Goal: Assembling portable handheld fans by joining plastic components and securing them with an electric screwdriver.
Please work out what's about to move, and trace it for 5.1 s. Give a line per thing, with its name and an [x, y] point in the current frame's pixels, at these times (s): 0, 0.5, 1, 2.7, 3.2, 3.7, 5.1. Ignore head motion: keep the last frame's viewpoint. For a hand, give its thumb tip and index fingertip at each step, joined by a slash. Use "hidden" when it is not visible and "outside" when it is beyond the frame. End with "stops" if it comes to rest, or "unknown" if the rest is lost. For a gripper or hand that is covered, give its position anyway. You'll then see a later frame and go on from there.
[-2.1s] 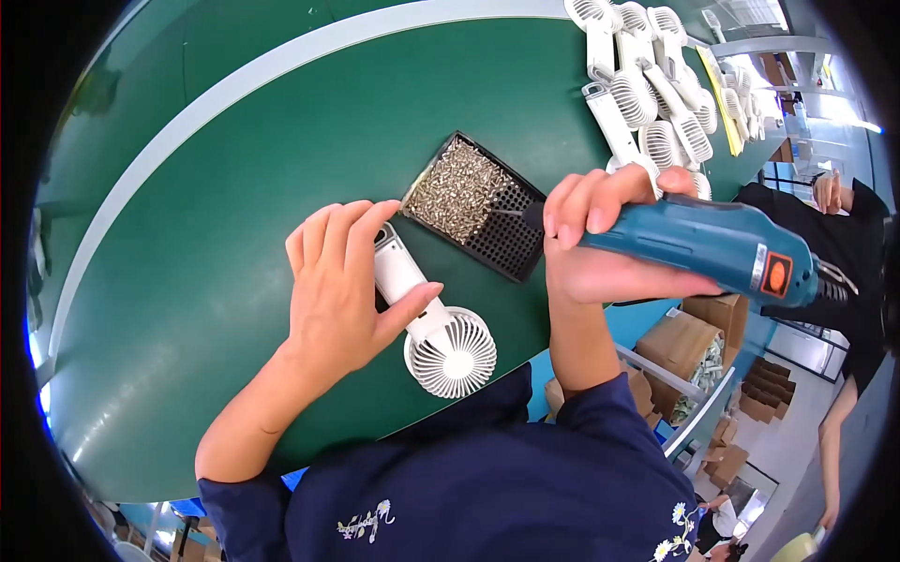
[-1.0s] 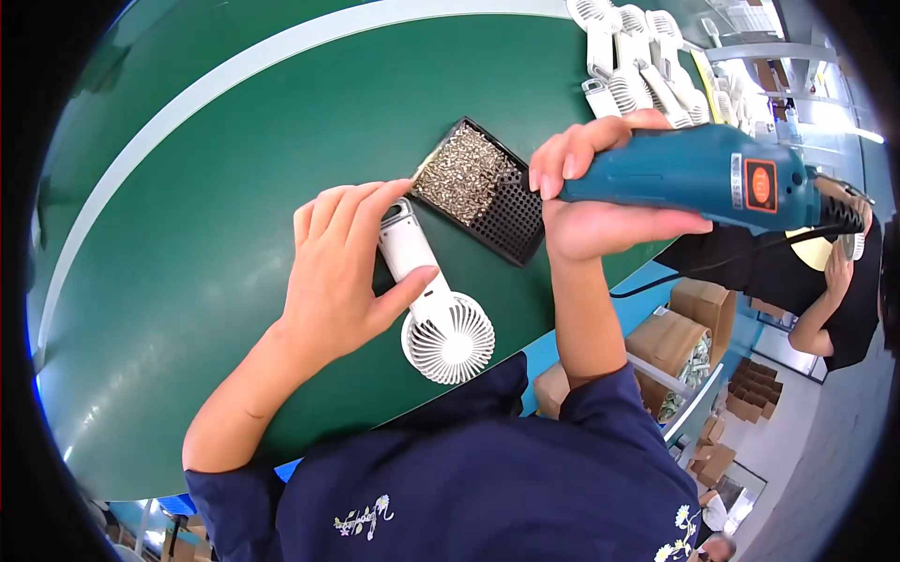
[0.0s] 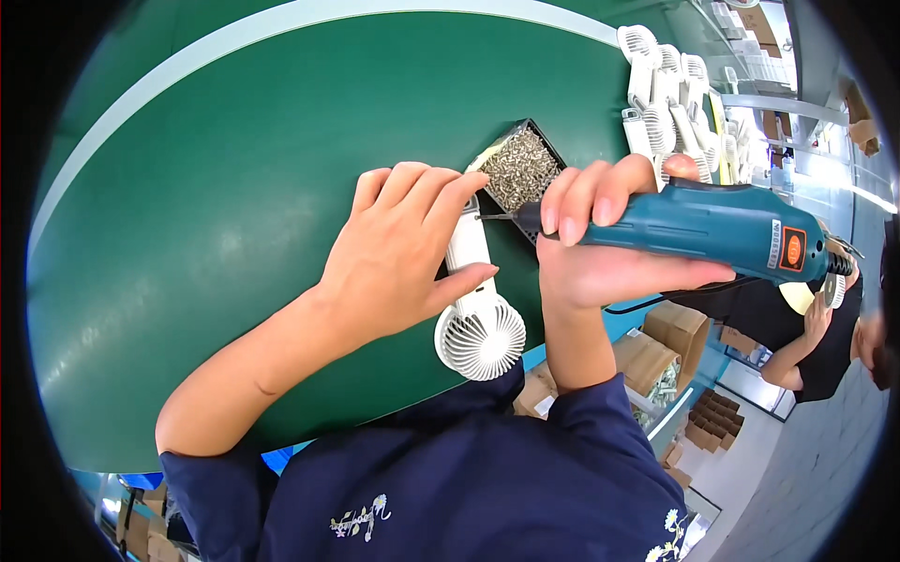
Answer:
teal electric screwdriver: [689, 229] [689, 252] [717, 225] [676, 335] [676, 313] [674, 273] [700, 329]
white handheld fan: [474, 298] [474, 296] [472, 293] [474, 297] [473, 296] [474, 297] [500, 272]
left hand: [480, 267]/[479, 179] [483, 262]/[481, 176] [480, 266]/[481, 186] [481, 265]/[478, 184] [481, 264]/[477, 183] [483, 263]/[477, 184] [448, 304]/[472, 260]
right hand: [733, 293]/[686, 155] [725, 330]/[657, 169] [746, 281]/[722, 172] [702, 410]/[688, 255] [704, 384]/[671, 221] [722, 350]/[679, 179] [725, 356]/[714, 290]

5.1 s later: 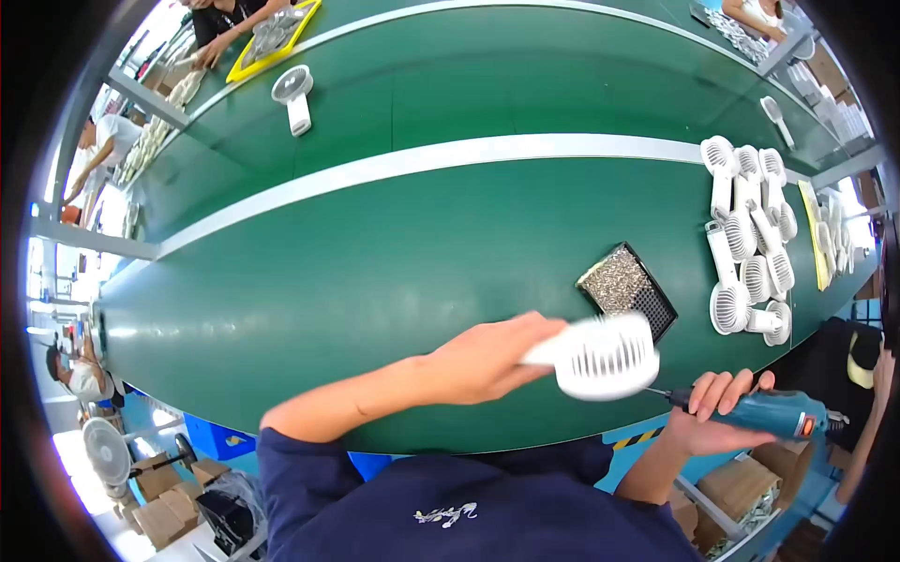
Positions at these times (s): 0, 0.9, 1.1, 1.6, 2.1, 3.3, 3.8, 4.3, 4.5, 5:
teal electric screwdriver: [752, 412] [687, 330] [682, 334] [663, 246] [597, 219] [820, 329] [817, 329] [797, 394] [718, 406] [745, 413]
white handheld fan: [591, 355] [583, 222] [573, 212] [574, 138] [515, 118] [804, 278] [804, 284] hidden hidden hidden
white handheld fan: [295, 98] [295, 98] [295, 98] [295, 98] [295, 98] [295, 98] [295, 98] [336, 65] [251, 116] [262, 120]
white handheld fan: hidden hidden [193, 142] [193, 142] [193, 142] [193, 142] [193, 142] [193, 142] [209, 128] [244, 107]
left hand: [548, 370]/[569, 342] [648, 239]/[638, 265] [635, 213]/[627, 242] [620, 126]/[612, 149] [553, 100]/[544, 113] [448, 234]/[456, 227] [473, 214]/[472, 201] [342, 83]/[337, 81] [270, 127]/[253, 136] [253, 145]/[256, 142]
right hand: [777, 438]/[765, 373] [621, 333]/[633, 314] [621, 330]/[627, 320] [620, 237]/[614, 241] [557, 207]/[553, 215] [806, 328]/[812, 331] [803, 335]/[814, 330] [758, 373]/[769, 360] [692, 396]/[701, 387] [687, 382]/[698, 372]

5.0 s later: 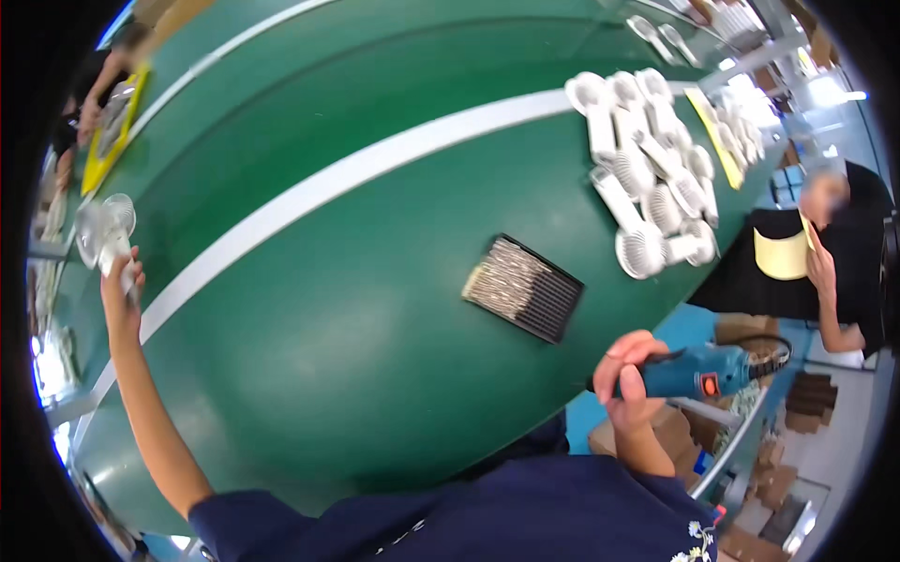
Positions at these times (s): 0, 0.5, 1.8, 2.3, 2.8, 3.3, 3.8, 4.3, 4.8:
teal electric screwdriver: [689, 375] [703, 321] [698, 307] [690, 320] [665, 292] [657, 289] [658, 318] [646, 295] [630, 289]
white handheld fan: [121, 232] [443, 293] [438, 291] [438, 291] [422, 277] stops
white handheld fan: [96, 242] [397, 347] [369, 333] [369, 333] [389, 334] [404, 335] stops
left hand: [122, 263]/[125, 256] [380, 358]/[416, 324] [567, 329]/[557, 259] [448, 384]/[458, 312] [485, 358]/[465, 301] [455, 370]/[464, 323] [498, 372]/[496, 362] [493, 369]/[488, 352] [492, 371]/[483, 358]
right hand: [617, 362]/[626, 347] [675, 311]/[671, 295] [713, 330]/[687, 267] [724, 363]/[699, 272] [712, 329]/[662, 244] [709, 312]/[662, 246] [716, 329]/[670, 269] [702, 302]/[638, 242] [688, 289]/[628, 237]

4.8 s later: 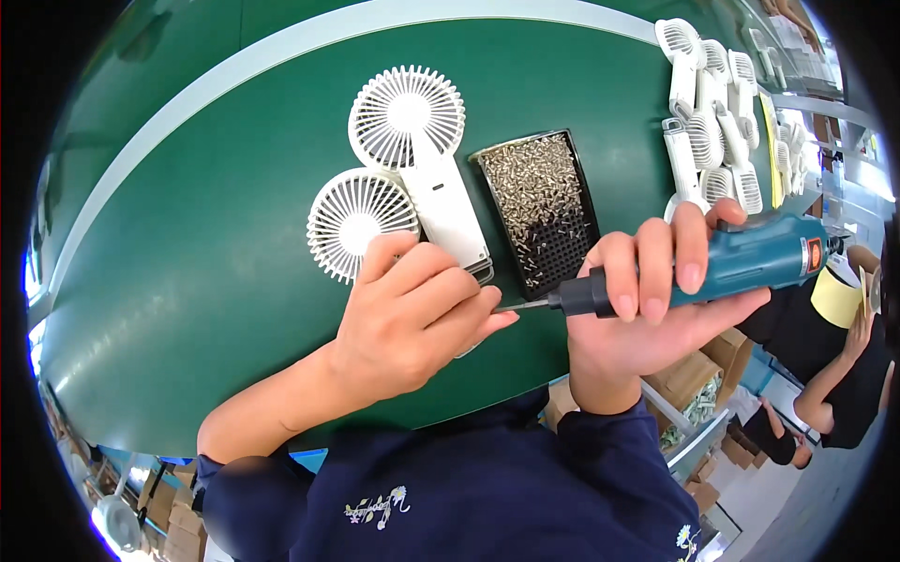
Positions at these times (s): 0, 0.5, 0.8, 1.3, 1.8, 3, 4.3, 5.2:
teal electric screwdriver: [710, 267] [707, 368] [697, 378] [729, 351] [724, 321] [749, 377] [748, 316] [727, 299]
white handheld fan: [368, 236] [368, 236] [368, 236] [368, 236] [368, 236] [368, 236] [431, 297] [433, 299]
left hand: [484, 317]/[477, 298] [441, 284]/[463, 198] [444, 280]/[464, 200] [441, 282]/[460, 205] [441, 280]/[467, 204] [484, 364]/[487, 339] [437, 299]/[459, 223] [441, 297]/[457, 222]
right hand: [773, 298]/[735, 199] [725, 452]/[746, 302] [704, 451]/[703, 295] [750, 426]/[763, 306] [748, 389]/[751, 263] [794, 419]/[808, 327] [765, 385]/[775, 260] [750, 363]/[743, 237]

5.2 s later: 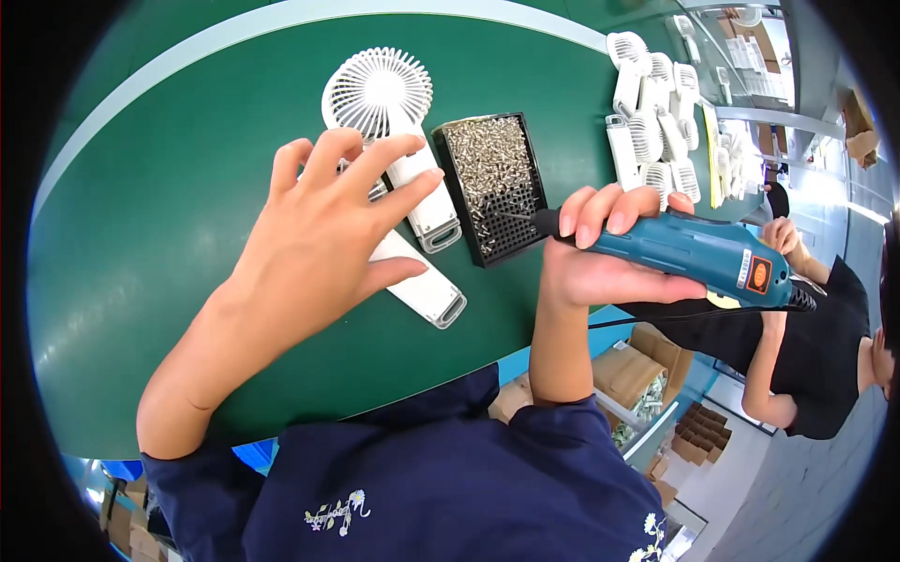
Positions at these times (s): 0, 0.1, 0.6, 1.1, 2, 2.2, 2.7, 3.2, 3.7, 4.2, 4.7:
teal electric screwdriver: [675, 251] [675, 255] [676, 259] [699, 315] [667, 325] [665, 328] [663, 336] [660, 337] [653, 364] [689, 254] [699, 323]
white handheld fan: [397, 260] [400, 257] [397, 242] [404, 245] [413, 249] [363, 231] [364, 232] [365, 233] [365, 232] [370, 235] [359, 241]
left hand: [404, 259]/[426, 182] [396, 259]/[427, 180] [399, 243]/[425, 168] [415, 244]/[423, 175] [419, 245]/[436, 181] [429, 283]/[454, 253] [428, 284]/[453, 263] [427, 282]/[453, 261] [428, 284]/[453, 259] [422, 278]/[452, 250] [458, 307]/[476, 278]
right hand: [704, 310]/[684, 194] [703, 315]/[685, 197] [695, 328]/[668, 185] [723, 385]/[733, 256] [685, 393]/[671, 266] [684, 394]/[670, 269] [687, 402]/[680, 279] [683, 403]/[672, 271] [673, 427]/[663, 305] [711, 312]/[697, 190] [742, 374]/[737, 273]

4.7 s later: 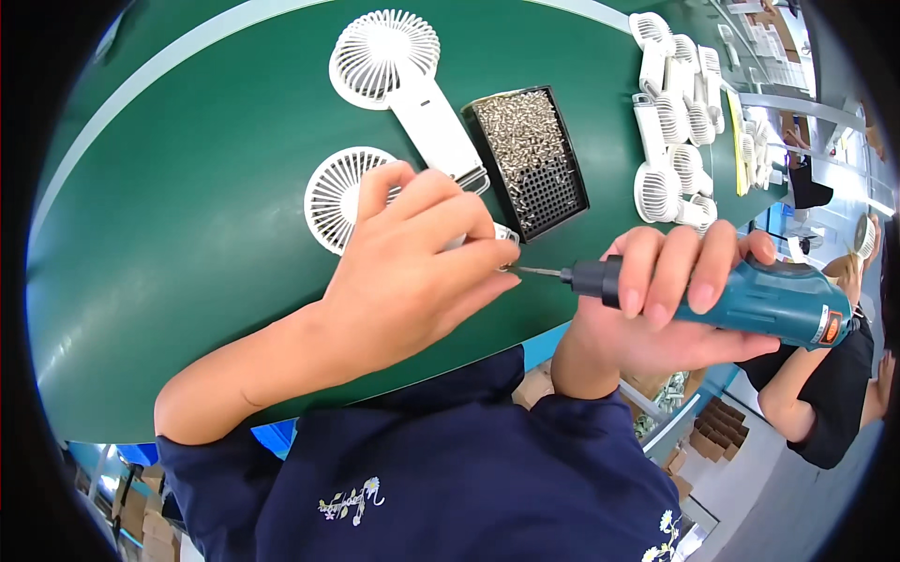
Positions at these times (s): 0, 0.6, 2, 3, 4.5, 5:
teal electric screwdriver: [731, 298] [710, 343] [683, 331] [719, 347] [597, 272] [617, 274]
white handheld fan: [412, 101] [412, 101] [412, 101] [412, 101] [718, 153] hidden
white handheld fan: [380, 214] [391, 212] [388, 213] [381, 201] [709, 182] hidden
left hand: [482, 281]/[502, 250] [461, 282]/[489, 238] [432, 242]/[438, 241] [399, 240]/[418, 211] [720, 196]/[723, 163] [726, 149]/[741, 131]
right hand: [773, 355]/[769, 244] [738, 402]/[732, 295] [710, 400]/[701, 276] [729, 409]/[748, 319] [596, 289]/[586, 252] [621, 286]/[612, 251]

